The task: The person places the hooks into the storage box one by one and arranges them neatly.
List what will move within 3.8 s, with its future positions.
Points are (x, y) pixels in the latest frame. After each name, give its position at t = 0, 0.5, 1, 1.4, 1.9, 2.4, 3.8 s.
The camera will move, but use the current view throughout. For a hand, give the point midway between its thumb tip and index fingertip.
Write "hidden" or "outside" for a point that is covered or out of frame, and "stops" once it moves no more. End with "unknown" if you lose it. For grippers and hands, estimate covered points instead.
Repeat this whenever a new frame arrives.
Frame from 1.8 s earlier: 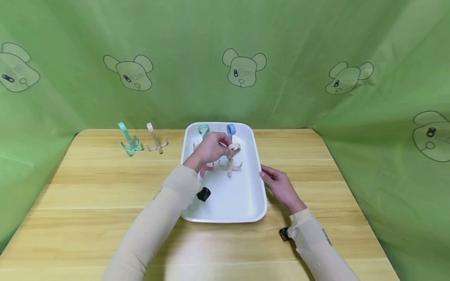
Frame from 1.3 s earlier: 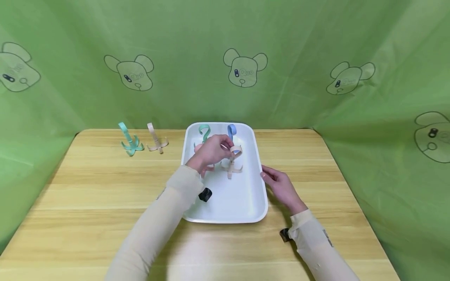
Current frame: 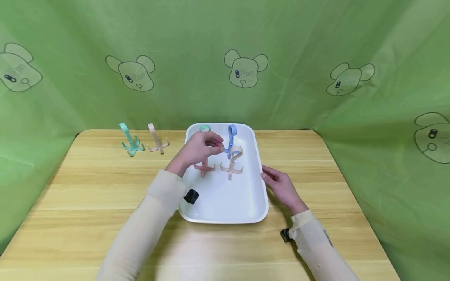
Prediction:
left hand: (235, 146) (220, 137) (193, 128) (176, 124) (164, 124) (164, 122) (169, 128)

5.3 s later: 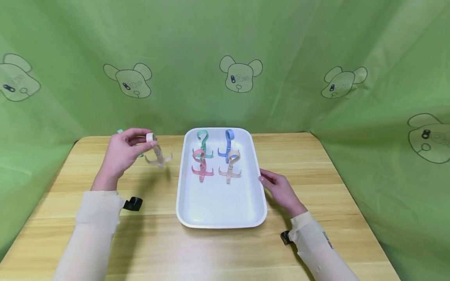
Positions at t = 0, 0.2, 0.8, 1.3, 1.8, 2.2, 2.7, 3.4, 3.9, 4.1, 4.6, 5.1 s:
pale pink plastic four-prong hook: (157, 151) (159, 153) (171, 163) (184, 172) (195, 180) (200, 186) (203, 190) stops
left hand: (165, 138) (168, 141) (180, 149) (195, 159) (207, 167) (212, 174) (217, 181) (218, 181) (214, 177) (205, 171) (183, 158) (158, 145)

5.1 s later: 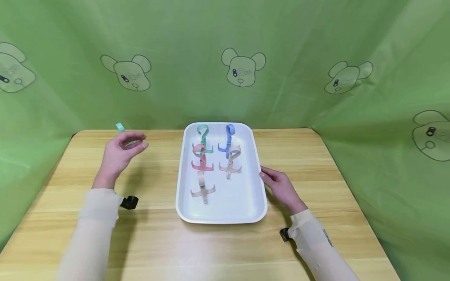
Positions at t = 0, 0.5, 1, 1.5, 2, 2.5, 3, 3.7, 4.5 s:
mint green plastic four-prong hook: (124, 133) (124, 133) (126, 140) (128, 141) (124, 144) (124, 148) (129, 150) (141, 147) (157, 159)
left hand: (158, 140) (135, 126) (132, 126) (135, 128) (131, 132) (130, 135) (137, 136) (149, 132) (173, 137)

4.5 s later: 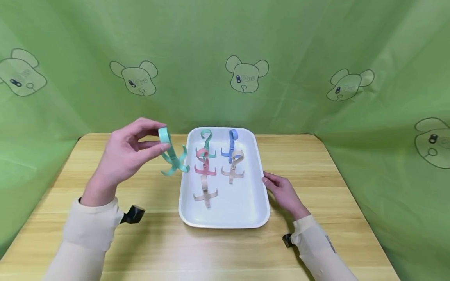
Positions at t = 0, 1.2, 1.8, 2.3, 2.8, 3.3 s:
mint green plastic four-prong hook: (171, 154) (232, 188) (239, 197) (240, 200) stops
left hand: (178, 140) (247, 180) (255, 188) (256, 193) stops

